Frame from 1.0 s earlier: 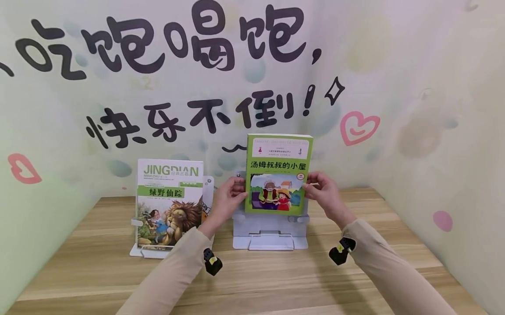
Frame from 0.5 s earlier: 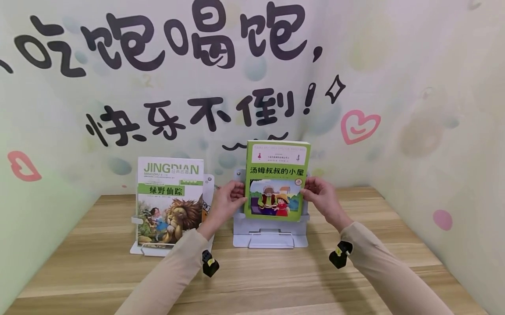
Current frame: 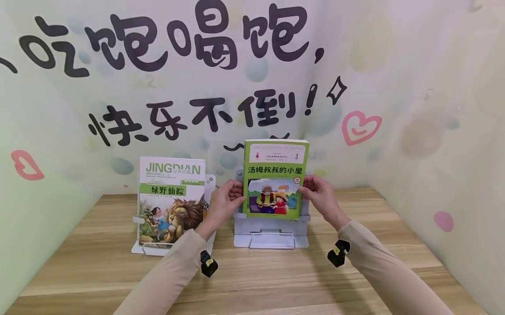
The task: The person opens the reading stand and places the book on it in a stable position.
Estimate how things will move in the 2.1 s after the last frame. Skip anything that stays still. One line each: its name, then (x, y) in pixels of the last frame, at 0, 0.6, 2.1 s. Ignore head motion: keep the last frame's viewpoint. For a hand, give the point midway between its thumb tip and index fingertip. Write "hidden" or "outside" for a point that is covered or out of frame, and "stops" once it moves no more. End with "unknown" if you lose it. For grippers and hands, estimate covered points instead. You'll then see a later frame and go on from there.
green Uncle Tom's Cabin book: (275, 179) (274, 181) (274, 201)
left hand: (243, 193) (243, 196) (246, 209)
right hand: (299, 185) (298, 187) (299, 209)

